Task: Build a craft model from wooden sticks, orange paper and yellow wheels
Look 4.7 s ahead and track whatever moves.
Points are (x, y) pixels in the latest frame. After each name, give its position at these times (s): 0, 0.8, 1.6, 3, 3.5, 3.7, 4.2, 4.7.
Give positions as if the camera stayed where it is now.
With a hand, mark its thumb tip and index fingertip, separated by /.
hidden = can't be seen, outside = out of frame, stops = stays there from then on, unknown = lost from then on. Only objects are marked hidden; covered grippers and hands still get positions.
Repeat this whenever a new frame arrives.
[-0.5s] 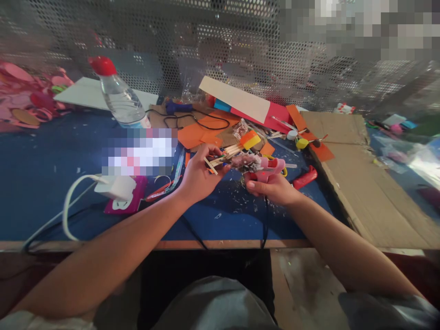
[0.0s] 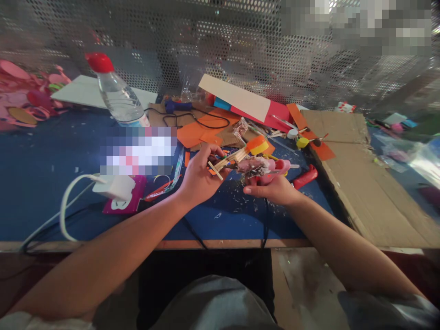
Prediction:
pink hot glue gun: (265, 168) (267, 171) (267, 172) (269, 173) (269, 173) (269, 172) (271, 173) (307, 158)
right hand: (242, 189)/(257, 191) (241, 187)/(243, 182) (236, 187)/(244, 183) (239, 187)/(244, 185) (239, 187)/(252, 189) (238, 188)/(251, 189) (239, 188)/(248, 189) (264, 162)/(280, 173)

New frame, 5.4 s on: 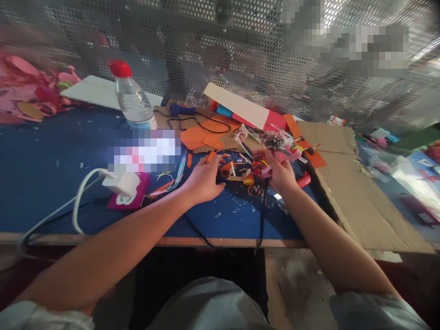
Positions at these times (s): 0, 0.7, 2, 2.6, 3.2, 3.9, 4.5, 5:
pink hot glue gun: (278, 149) hidden (268, 154) (268, 155) (269, 154) (266, 158) (279, 151) (268, 155)

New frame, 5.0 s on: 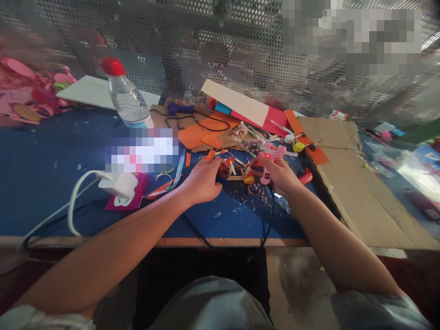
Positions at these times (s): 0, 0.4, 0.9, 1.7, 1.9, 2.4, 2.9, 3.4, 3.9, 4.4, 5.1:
left hand: (214, 185)/(227, 170) (215, 185)/(227, 170) (215, 185)/(226, 169) (216, 186)/(226, 179) (216, 186)/(226, 179) (216, 187)/(226, 179) (216, 187)/(226, 179) (216, 186)/(226, 179) (215, 186)/(230, 171) (215, 186)/(231, 162) (215, 186)/(230, 167)

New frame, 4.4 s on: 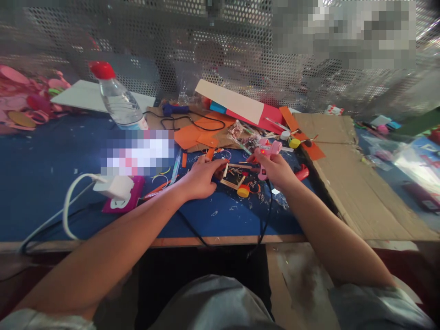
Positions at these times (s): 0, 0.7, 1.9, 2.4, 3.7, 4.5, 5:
pink hot glue gun: (265, 150) (265, 150) (282, 150) (280, 150) (266, 153) (272, 152) (272, 150)
flat wooden stick: (240, 166) (239, 168) (235, 167) (223, 143) (218, 143) stops
left hand: (211, 186)/(227, 161) (211, 185)/(226, 166) (226, 154)/(224, 166) (210, 140)/(206, 154) (208, 138)/(203, 153) (205, 138)/(202, 155) (204, 138)/(202, 159)
right hand: (253, 149)/(251, 162) (256, 147)/(250, 160) (286, 155)/(265, 172) (279, 156)/(261, 171) (258, 158)/(256, 173) (262, 160)/(254, 170) (263, 157)/(256, 168)

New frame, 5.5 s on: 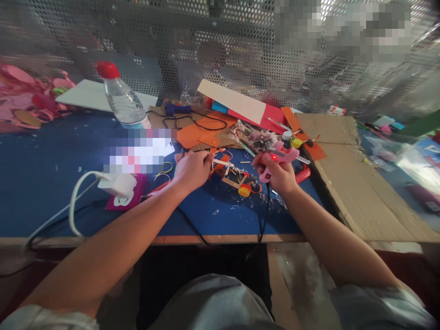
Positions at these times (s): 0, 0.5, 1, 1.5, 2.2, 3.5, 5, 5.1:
wooden stick craft model with yellow wheel and orange paper: (233, 177) (233, 177) (234, 177) (235, 178) (233, 160) (235, 167) (238, 173) (237, 174)
pink hot glue gun: (274, 149) (272, 151) (274, 147) (270, 144) (274, 145) (266, 160) (273, 164) (273, 163)
flat wooden stick: (224, 164) (225, 164) (234, 168) hidden hidden hidden hidden hidden
left hand: (213, 154)/(206, 169) (213, 162)/(211, 165) (234, 179)/(230, 166) (221, 181)/(225, 176) (226, 169)/(227, 157) (226, 174)/(229, 154) (236, 188)/(236, 147) (237, 188)/(238, 146)
right hand: (263, 155)/(257, 167) (263, 156)/(256, 168) (268, 146)/(261, 160) (265, 144)/(259, 152) (261, 151)/(261, 154) (242, 173)/(244, 166) (244, 177)/(243, 169) (243, 178)/(244, 168)

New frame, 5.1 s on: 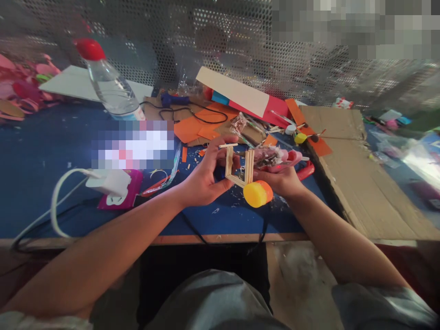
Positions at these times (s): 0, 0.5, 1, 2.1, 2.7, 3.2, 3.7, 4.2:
left hand: (239, 187)/(241, 141) (240, 186)/(242, 161) (237, 185)/(243, 150) (236, 182)/(244, 151) (236, 184)/(244, 145) stops

